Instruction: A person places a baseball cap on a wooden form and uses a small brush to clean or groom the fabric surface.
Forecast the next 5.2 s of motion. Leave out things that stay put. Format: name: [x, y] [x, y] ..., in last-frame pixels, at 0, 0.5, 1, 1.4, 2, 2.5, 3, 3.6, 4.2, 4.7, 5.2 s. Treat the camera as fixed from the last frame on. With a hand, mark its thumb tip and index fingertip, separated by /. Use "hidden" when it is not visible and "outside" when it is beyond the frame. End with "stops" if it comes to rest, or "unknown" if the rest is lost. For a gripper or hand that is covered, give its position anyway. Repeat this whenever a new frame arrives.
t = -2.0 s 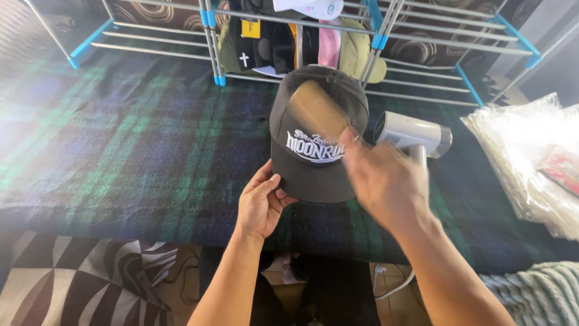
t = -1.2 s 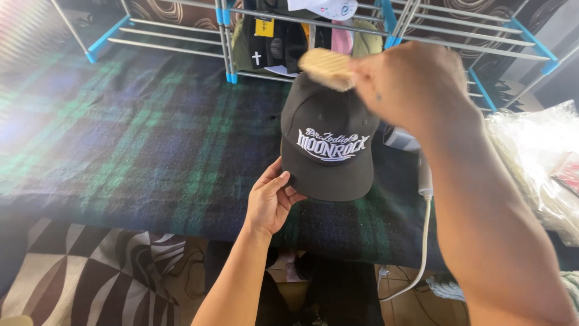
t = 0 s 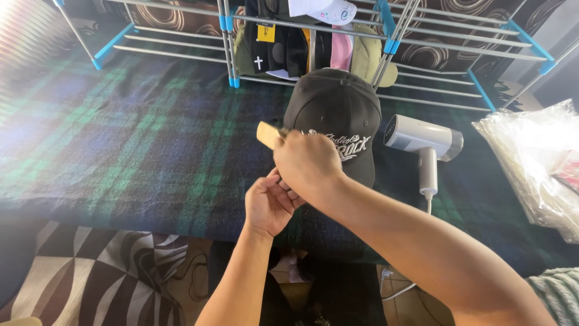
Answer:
black baseball cap with white embroidery: [335, 127] [332, 133] [333, 133] [333, 133] [335, 132] [334, 132] [339, 118] [346, 185] [351, 129] [344, 95] [338, 102]
small wooden brush: [273, 138] [420, 182] [404, 136] [392, 104] [391, 168] [400, 159] stops
left hand: [275, 176]/[286, 165] [274, 170]/[293, 158] [290, 177]/[292, 159] [290, 177]/[291, 160] [289, 167]/[291, 152] [291, 164]/[291, 147] [296, 150]/[295, 136] [289, 133]/[306, 121] [294, 64]/[286, 51] [303, 59]/[301, 61] [292, 93]/[292, 94]
right hand: [286, 155]/[291, 160] [437, 208]/[431, 193] [417, 173]/[413, 158] [402, 129]/[396, 119] [397, 206]/[402, 192] [376, 161]/[370, 157] [385, 147]/[381, 137] [482, 134]/[477, 124] [398, 93]/[403, 89] [381, 69]/[377, 69] [364, 81]/[358, 80]

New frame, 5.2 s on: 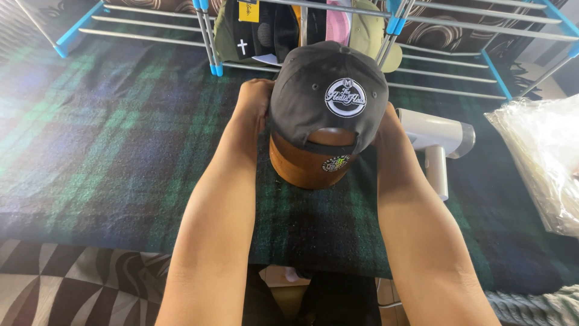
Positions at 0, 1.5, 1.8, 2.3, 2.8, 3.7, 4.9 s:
black baseball cap with white embroidery: [329, 95] [300, 119] stops
small wooden brush: [402, 163] [402, 163] [397, 177] [351, 71] [301, 105] [281, 50] [249, 81]
left hand: [278, 83]/[279, 84] [267, 126]/[256, 117] [275, 143]/[268, 127] [247, 142]/[243, 132] [233, 147]/[236, 137] [205, 147]/[219, 137] [185, 159]/[192, 146]
right hand: [361, 69]/[355, 68] [383, 147]/[390, 142] [392, 191]/[399, 185] [385, 104]/[376, 77] [332, 147]/[320, 114] [307, 74]/[317, 78] [314, 88]/[331, 101]

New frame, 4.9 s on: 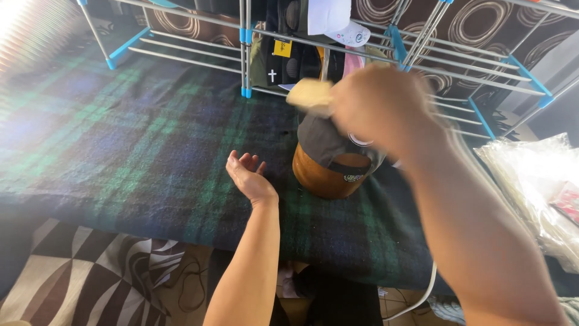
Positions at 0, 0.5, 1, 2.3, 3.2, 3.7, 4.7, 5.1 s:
small wooden brush: [317, 97] [293, 128] [327, 98] [408, 147] [405, 152] [397, 123] [412, 158] [407, 105]
left hand: [229, 161]/[232, 152] [227, 161]/[231, 153] [234, 156]/[248, 148] [310, 155]/[301, 136] [306, 154]/[299, 137] [306, 154]/[302, 142] stops
right hand: [359, 107]/[368, 119] [291, 146]/[291, 158] [342, 123]/[340, 117] [393, 186]/[407, 163] [395, 182]/[403, 164] [396, 149]/[392, 130] [413, 177]/[410, 170] [420, 137]/[412, 128]

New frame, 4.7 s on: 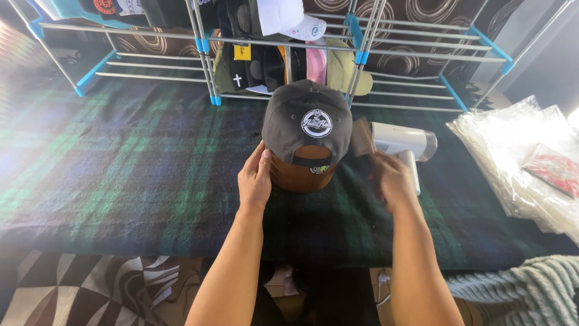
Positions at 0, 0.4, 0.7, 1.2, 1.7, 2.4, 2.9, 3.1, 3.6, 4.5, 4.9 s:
small wooden brush: [365, 142] [352, 93] [369, 109] [359, 126] [359, 140] [370, 121] [373, 151] [348, 159] [359, 103] [365, 122] [364, 123]
right hand: [374, 160]/[372, 154] [375, 121]/[369, 113] [389, 122]/[385, 114] [368, 120]/[356, 124] [364, 153]/[360, 149] [381, 152]/[385, 135] [373, 170]/[378, 159] [340, 190]/[353, 172] [371, 125]/[368, 117] [365, 139]/[360, 138] [363, 140]/[361, 139]

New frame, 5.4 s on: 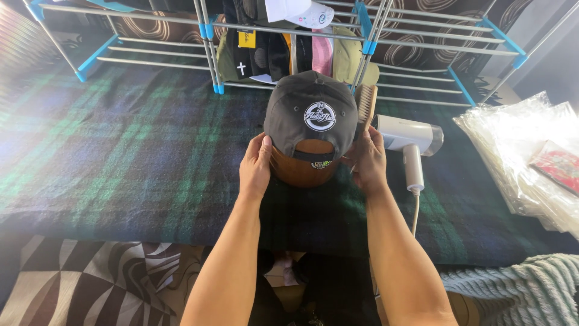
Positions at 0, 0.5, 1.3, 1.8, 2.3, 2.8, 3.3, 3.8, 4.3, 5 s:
small wooden brush: [368, 112] [289, 172] [382, 165] [407, 140] [366, 114] [359, 83] [368, 121] [364, 154] [365, 149] [347, 94]
left hand: [267, 137]/[267, 132] [262, 149]/[265, 138] [256, 158]/[255, 139] [258, 157]/[259, 140] [264, 161]/[264, 144] [265, 162]/[265, 146] stops
right hand: [367, 130]/[367, 125] [322, 192]/[308, 181] [402, 194]/[398, 184] [420, 172]/[420, 158] [383, 140]/[383, 130] [380, 102]/[377, 95] [374, 151]/[376, 138] [365, 186]/[373, 167] [370, 170]/[374, 158] [367, 131]/[364, 114]

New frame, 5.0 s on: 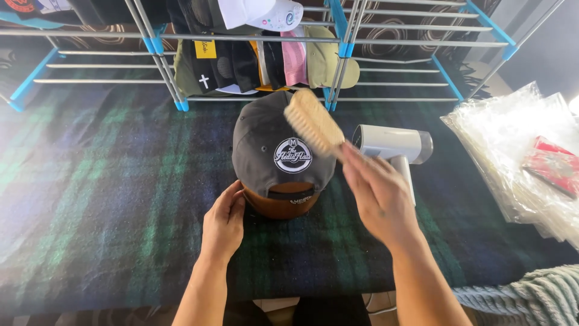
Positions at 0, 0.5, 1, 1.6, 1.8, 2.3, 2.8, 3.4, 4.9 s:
small wooden brush: [319, 127] [341, 141] [337, 186] [343, 149] [369, 125] [345, 162] [235, 201] [243, 234] [246, 101]
left hand: [241, 201]/[240, 181] [241, 202]/[240, 181] [239, 200]/[241, 182] [240, 201]/[239, 180] [241, 202]/[241, 182] [241, 202]/[240, 182] [236, 204]/[243, 200] [191, 201]/[191, 186] [156, 206]/[159, 192]
right hand: [346, 170]/[341, 149] [354, 189]/[357, 163] [328, 227]/[344, 197] [351, 159]/[349, 151] [377, 155]/[375, 144] [352, 181]/[353, 169] [280, 225]/[257, 202] [281, 249]/[255, 239] [292, 111]/[273, 107]

